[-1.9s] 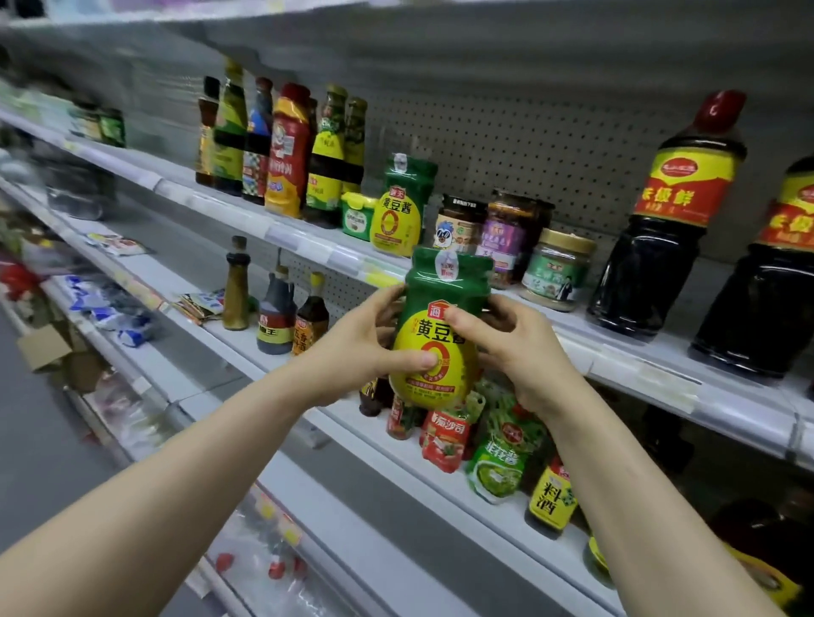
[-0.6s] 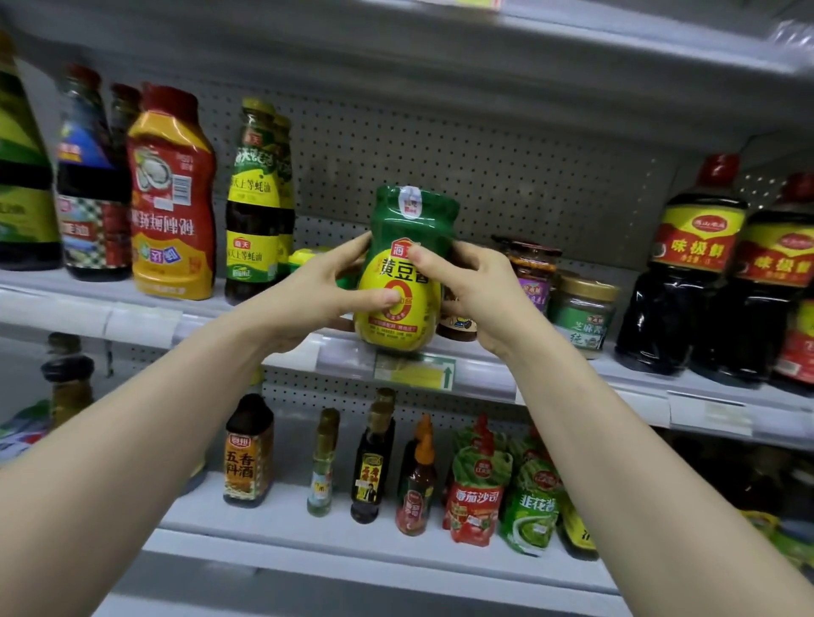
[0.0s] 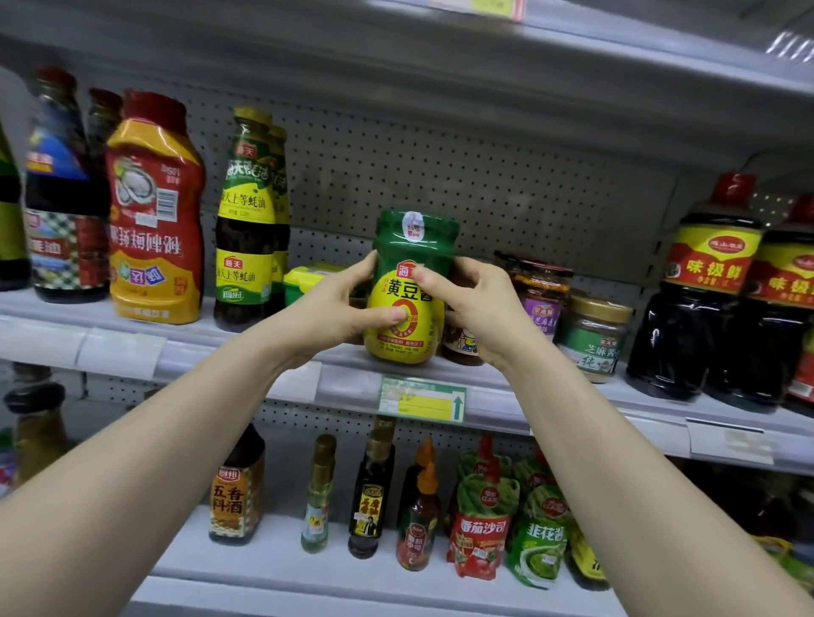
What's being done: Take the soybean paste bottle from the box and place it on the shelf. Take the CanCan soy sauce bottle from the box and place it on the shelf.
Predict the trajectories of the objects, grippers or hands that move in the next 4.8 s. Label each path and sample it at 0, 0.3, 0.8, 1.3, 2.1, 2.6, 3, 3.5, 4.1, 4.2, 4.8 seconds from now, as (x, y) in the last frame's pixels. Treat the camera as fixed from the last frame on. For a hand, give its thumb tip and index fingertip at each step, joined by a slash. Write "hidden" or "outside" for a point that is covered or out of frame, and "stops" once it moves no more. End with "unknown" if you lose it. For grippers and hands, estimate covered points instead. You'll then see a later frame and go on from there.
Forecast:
green soybean paste jar with yellow label: (377, 259) (377, 259) (380, 240) hidden hidden hidden hidden hidden hidden hidden hidden
left hand: (404, 312)/(394, 247) (408, 308)/(393, 246) (407, 328)/(386, 254) (399, 343)/(383, 259) (397, 333)/(372, 258) (399, 325)/(377, 256) (394, 327)/(376, 261) (467, 355)/(465, 305) outside outside outside
right hand: (415, 269)/(418, 259) (416, 272)/(422, 259) (419, 303)/(432, 262) (407, 334)/(439, 269) (402, 327)/(422, 272) (406, 323)/(423, 274) (412, 325)/(428, 272) (507, 364)/(503, 311) outside outside outside

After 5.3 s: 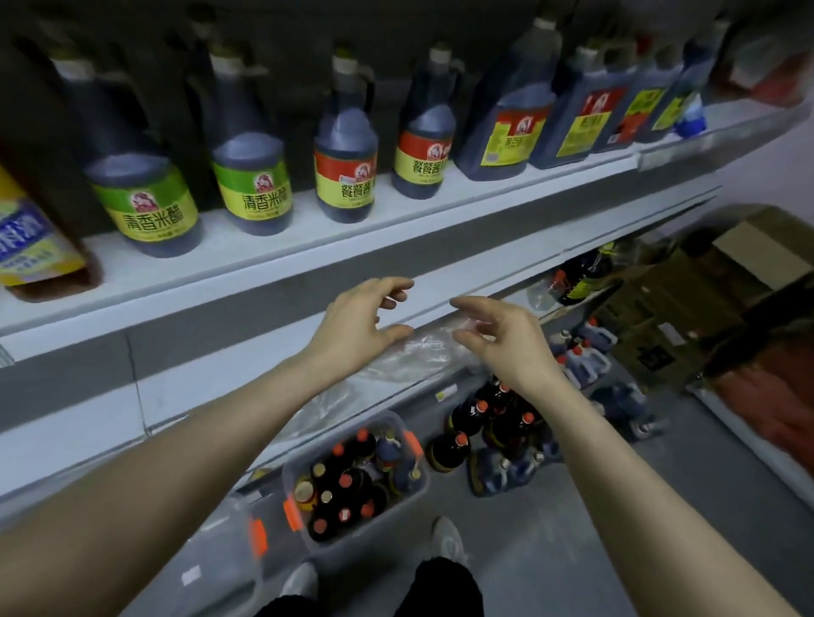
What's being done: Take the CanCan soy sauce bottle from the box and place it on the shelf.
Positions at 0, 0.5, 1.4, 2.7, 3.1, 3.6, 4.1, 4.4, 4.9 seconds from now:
CanCan soy sauce jug with gold cap and red-yellow label: (406, 475) (406, 475) (406, 475) (410, 476) (421, 445) (409, 397) (396, 328) (401, 274) (378, 191)
left hand: (412, 329)/(412, 282) (430, 357)/(410, 326) (414, 485)/(388, 469) (409, 488)/(396, 470) (428, 466)/(398, 436) (443, 423)/(398, 388) (441, 371)/(390, 327) (451, 311)/(398, 260) (424, 226)/(373, 173)
right hand: (457, 333)/(451, 301) (466, 346)/(449, 329) (424, 455)/(411, 445) (410, 475)/(401, 462) (414, 421)/(423, 422) (401, 355)/(418, 352) (418, 366)/(411, 312) (424, 306)/(420, 254) (405, 213)/(395, 160)

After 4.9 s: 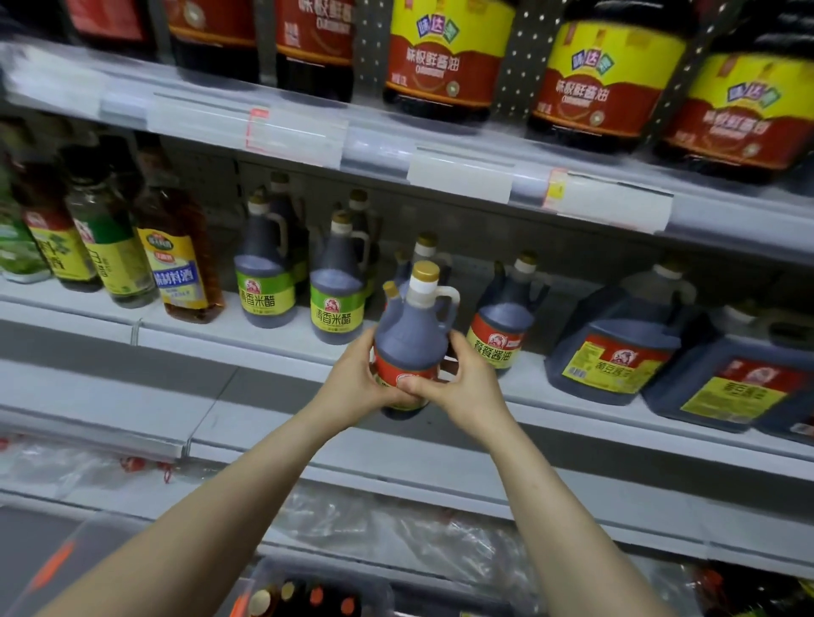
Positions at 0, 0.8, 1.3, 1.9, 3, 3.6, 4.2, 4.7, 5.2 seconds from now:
CanCan soy sauce jug with gold cap and red-yellow label: (411, 346) (413, 325) (416, 308) (416, 300) (414, 300) (412, 304) (395, 317) (393, 314) (414, 305)
CanCan soy sauce jug with gold cap and red-yellow label: (415, 258) (415, 258) (415, 258) (418, 231) (418, 231) (438, 233) (438, 263) (432, 258) (441, 227)
left hand: (418, 397)/(397, 329) (422, 366)/(401, 308) (423, 355)/(398, 300) (431, 343)/(397, 298) (425, 336)/(404, 296) (417, 347)/(398, 311) (396, 360)/(377, 317) (395, 357)/(375, 317) (418, 345)/(398, 309)
right hand: (398, 375)/(427, 328) (403, 350)/(428, 312) (404, 322)/(424, 297) (404, 315)/(422, 302) (408, 297)/(430, 293) (435, 299)/(430, 308) (426, 311)/(436, 300) (428, 317)/(434, 317) (431, 311)/(442, 306)

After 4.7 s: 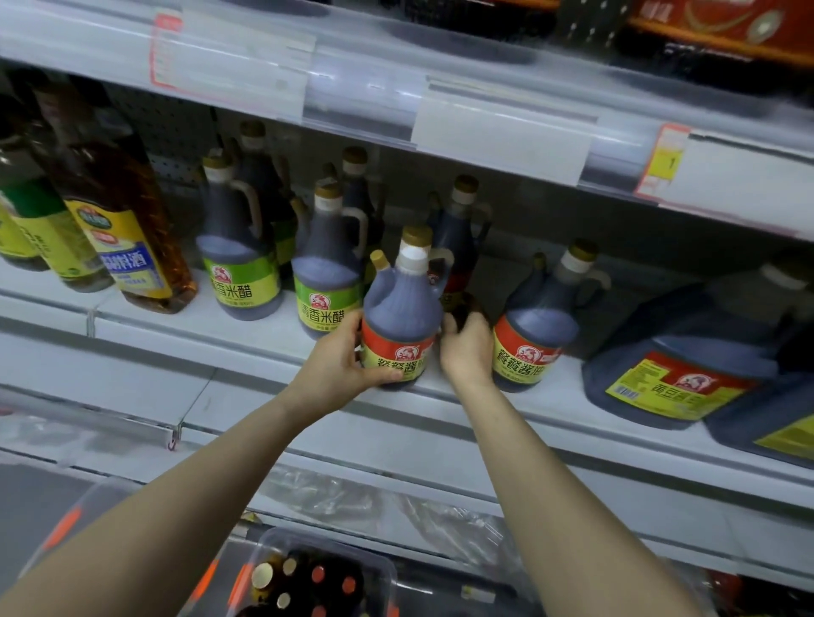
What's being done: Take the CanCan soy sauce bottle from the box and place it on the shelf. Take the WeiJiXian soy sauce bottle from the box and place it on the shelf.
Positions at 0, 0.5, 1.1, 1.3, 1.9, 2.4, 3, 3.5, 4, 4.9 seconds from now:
CanCan soy sauce jug with gold cap and red-yellow label: (402, 315) (429, 304) (437, 293) (434, 313) stops
CanCan soy sauce jug with gold cap and red-yellow label: (455, 242) (469, 207) (469, 207) (469, 207) hidden hidden hidden hidden hidden hidden
left hand: (403, 372)/(380, 318) (432, 357)/(409, 307) (429, 351)/(413, 305) (415, 380)/(398, 321) (300, 582)/(309, 530) outside outside outside outside outside/(301, 569)
right hand: (446, 315)/(455, 313) (451, 317)/(465, 306) (448, 321)/(468, 308) (447, 356)/(466, 336) (349, 571)/(368, 544) outside outside outside outside (277, 553)/(311, 484)

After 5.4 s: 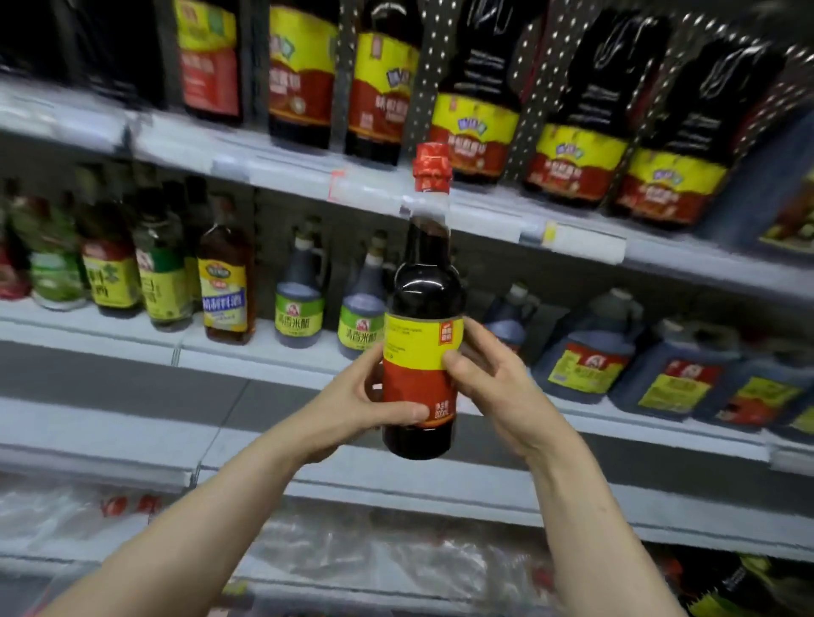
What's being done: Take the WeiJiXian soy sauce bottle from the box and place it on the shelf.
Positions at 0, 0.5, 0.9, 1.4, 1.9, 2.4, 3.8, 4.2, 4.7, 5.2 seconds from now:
WeiJiXian soy sauce bottle with red cap: (424, 333) (469, 144) (447, 68) (410, 5) (381, 5) (388, 10) (387, 24) (389, 22) (389, 28) (372, 9)
WeiJiXian soy sauce bottle with red cap: (382, 79) (382, 79) (382, 79) (382, 79) (382, 79) (382, 79) hidden outside outside outside
left hand: (429, 413)/(425, 340) (462, 221)/(464, 147) (469, 148)/(446, 83) (406, 89)/(408, 11) (390, 88)/(378, 2) (398, 85)/(391, 13) (363, 147)/(377, 51) (373, 121)/(371, 25) (373, 118)/(370, 24) (366, 112)/(376, 38)
right hand: (437, 349)/(433, 318) (480, 168)/(498, 123) (443, 89)/(481, 39) (392, 57)/(415, 18) (371, 66)/(393, 9) (376, 56)/(396, 8) (393, 129)/(404, 45) (390, 121)/(408, 29) (389, 117)/(409, 23) (401, 123)/(407, 36)

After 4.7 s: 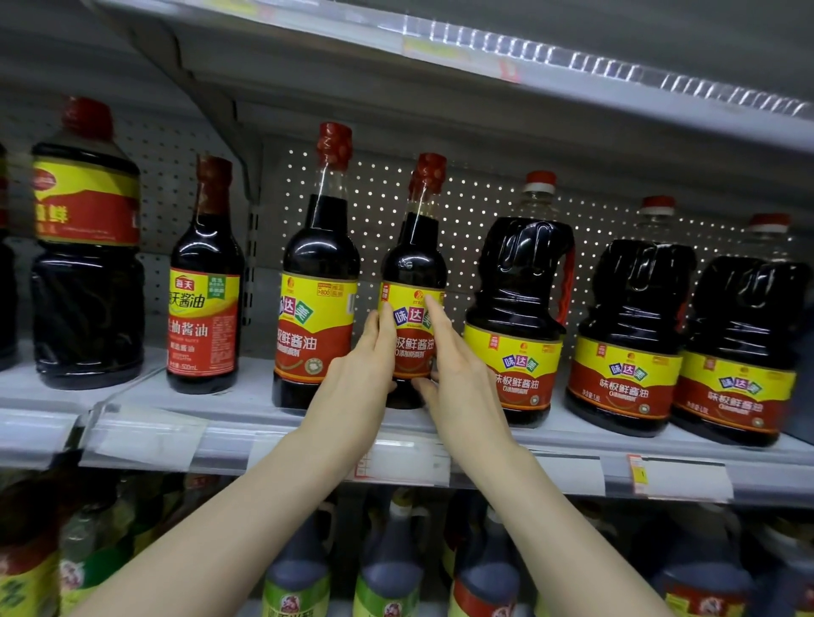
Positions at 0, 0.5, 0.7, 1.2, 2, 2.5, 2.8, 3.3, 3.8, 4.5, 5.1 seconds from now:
WeiJiXian soy sauce bottle with red cap: (395, 232) (381, 264) (381, 264) hidden hidden hidden hidden hidden hidden hidden hidden
left hand: (393, 373)/(387, 291) (391, 382)/(400, 312) (398, 437)/(415, 379) outside outside outside outside outside outside outside outside
right hand: (414, 374)/(432, 290) (431, 385)/(434, 307) (449, 436)/(449, 361) outside outside outside outside outside outside outside outside

